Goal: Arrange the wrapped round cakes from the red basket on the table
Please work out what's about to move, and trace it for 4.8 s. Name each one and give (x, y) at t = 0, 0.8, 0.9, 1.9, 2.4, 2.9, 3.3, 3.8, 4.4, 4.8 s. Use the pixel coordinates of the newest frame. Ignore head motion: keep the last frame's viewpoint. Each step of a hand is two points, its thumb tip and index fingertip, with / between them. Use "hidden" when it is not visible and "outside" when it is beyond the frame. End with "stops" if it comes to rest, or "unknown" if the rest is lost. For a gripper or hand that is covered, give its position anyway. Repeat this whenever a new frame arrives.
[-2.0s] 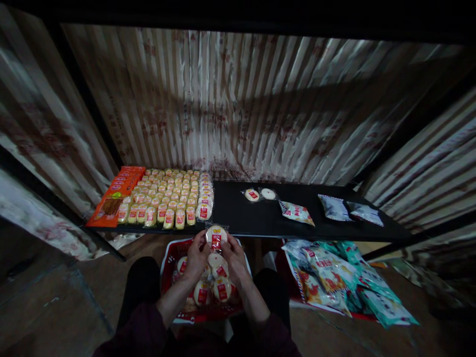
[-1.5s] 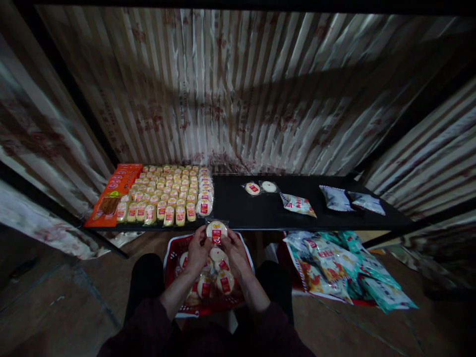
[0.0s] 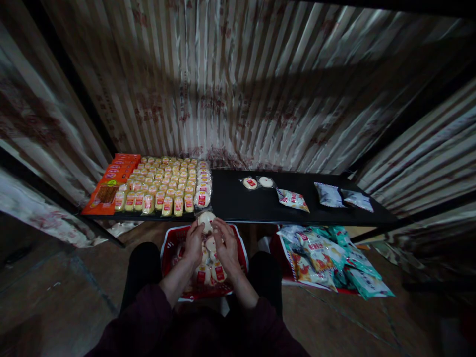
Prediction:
wrapped round white cake with red label: (206, 222) (207, 225) (207, 225) (212, 222) (210, 222) (209, 216) (209, 205) stops
left hand: (207, 224)/(206, 220) (204, 223)/(205, 219) (204, 223)/(205, 219) (206, 225)/(208, 218) (204, 229)/(203, 217) (200, 223)/(202, 211) (201, 222)/(206, 210) stops

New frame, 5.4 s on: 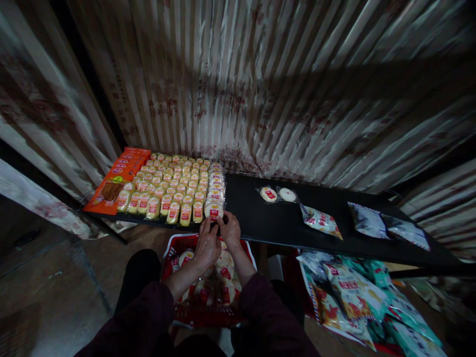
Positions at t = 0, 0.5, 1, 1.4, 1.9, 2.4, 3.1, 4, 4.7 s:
left hand: (215, 240)/(221, 225) (215, 238)/(219, 224) (214, 238)/(218, 222) (213, 241)/(218, 225) (215, 249)/(221, 234) (200, 292)/(204, 273) (195, 300)/(203, 280) (197, 287)/(204, 276) (195, 285)/(201, 281)
right hand: (219, 217)/(221, 213) (220, 216)/(224, 209) (219, 217)/(224, 209) (220, 221)/(225, 212) (223, 230)/(225, 222) (217, 283)/(211, 277) (217, 288)/(213, 280) (216, 279)/(212, 270) (218, 281)/(213, 272)

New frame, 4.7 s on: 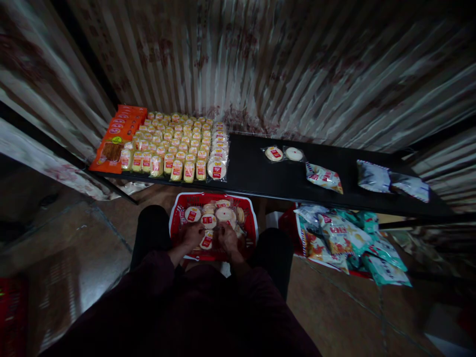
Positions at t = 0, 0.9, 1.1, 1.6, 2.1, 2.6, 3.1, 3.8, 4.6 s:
wrapped round white cake with red label: (208, 221) (209, 228) (214, 226) (223, 217) (224, 208) (227, 202) (232, 197) (224, 193) (226, 197)
left hand: (202, 232)/(207, 229) (207, 219)/(203, 219) (210, 216)/(207, 216) (219, 212)/(216, 211) (220, 199)/(218, 198) (220, 192)/(217, 191) (228, 208)/(230, 198) (226, 202)/(224, 195) (222, 197)/(220, 195)
right hand: (222, 230)/(218, 223) (222, 222)/(218, 222) (221, 222)/(218, 220) (228, 216)/(227, 212) (233, 210)/(229, 205) (235, 205)/(234, 201) (235, 204)/(237, 194) (224, 212)/(226, 196) (237, 208)/(238, 195)

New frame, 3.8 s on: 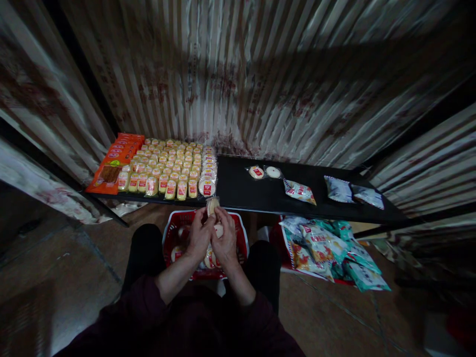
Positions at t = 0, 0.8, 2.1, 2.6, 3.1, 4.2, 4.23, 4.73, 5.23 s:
wrapped round white cake with red label: (213, 207) (214, 211) (223, 212) (221, 212) (229, 209) (236, 179) (236, 179) (235, 171) (234, 165)
left hand: (214, 215)/(213, 209) (211, 211)/(210, 210) (217, 218)/(220, 212) (215, 216)/(211, 209) (225, 210)/(222, 205) (230, 185)/(227, 176) (230, 185)/(227, 176) (233, 177)/(230, 170) (233, 169)/(229, 163)
right hand: (213, 224)/(214, 210) (224, 220)/(225, 209) (225, 220)/(223, 213) (228, 218)/(225, 210) (237, 211)/(234, 207) (241, 179)/(241, 179) (241, 179)/(241, 179) (240, 172)/(241, 171) (238, 165)/(239, 166)

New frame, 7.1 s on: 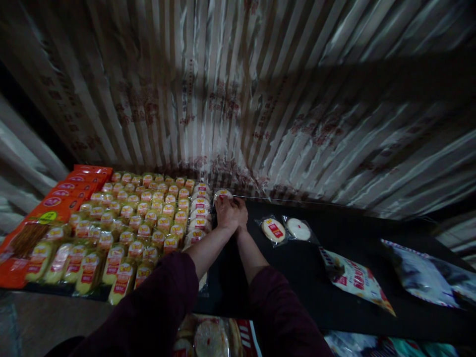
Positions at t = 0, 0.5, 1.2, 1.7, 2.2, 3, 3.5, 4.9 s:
left hand: (231, 203)/(233, 197) (229, 205)/(235, 203) (233, 207)/(239, 203) (231, 207)/(231, 200) (233, 223)/(237, 221) (236, 307)/(237, 288) outside outside
right hand: (230, 201)/(232, 199) (227, 202)/(228, 200) (228, 207)/(227, 200) (231, 208)/(228, 200) (234, 222)/(228, 216) (235, 298)/(229, 279) outside/(197, 354) outside

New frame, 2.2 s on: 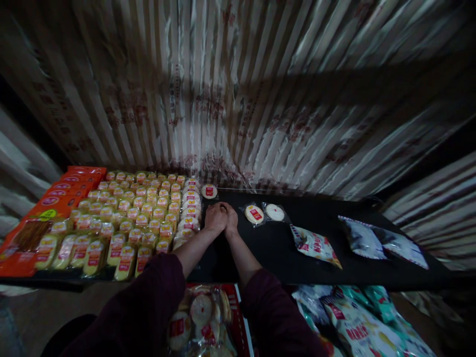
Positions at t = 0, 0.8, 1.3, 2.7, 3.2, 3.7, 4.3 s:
wrapped round white cake with red label: hidden hidden hidden hidden (180, 331) (182, 334) (190, 333)
left hand: (220, 209)/(224, 208) (222, 269)/(223, 257) (194, 334)/(199, 324) (190, 339)/(191, 330) (182, 344)/(178, 339) (178, 340)/(174, 331) (183, 336)/(181, 327)
right hand: (221, 210)/(216, 205) (222, 265)/(217, 252) (201, 331)/(193, 316) (191, 337)/(186, 324) (186, 344)/(184, 331) (199, 332)/(198, 322) (200, 347)/(201, 328)

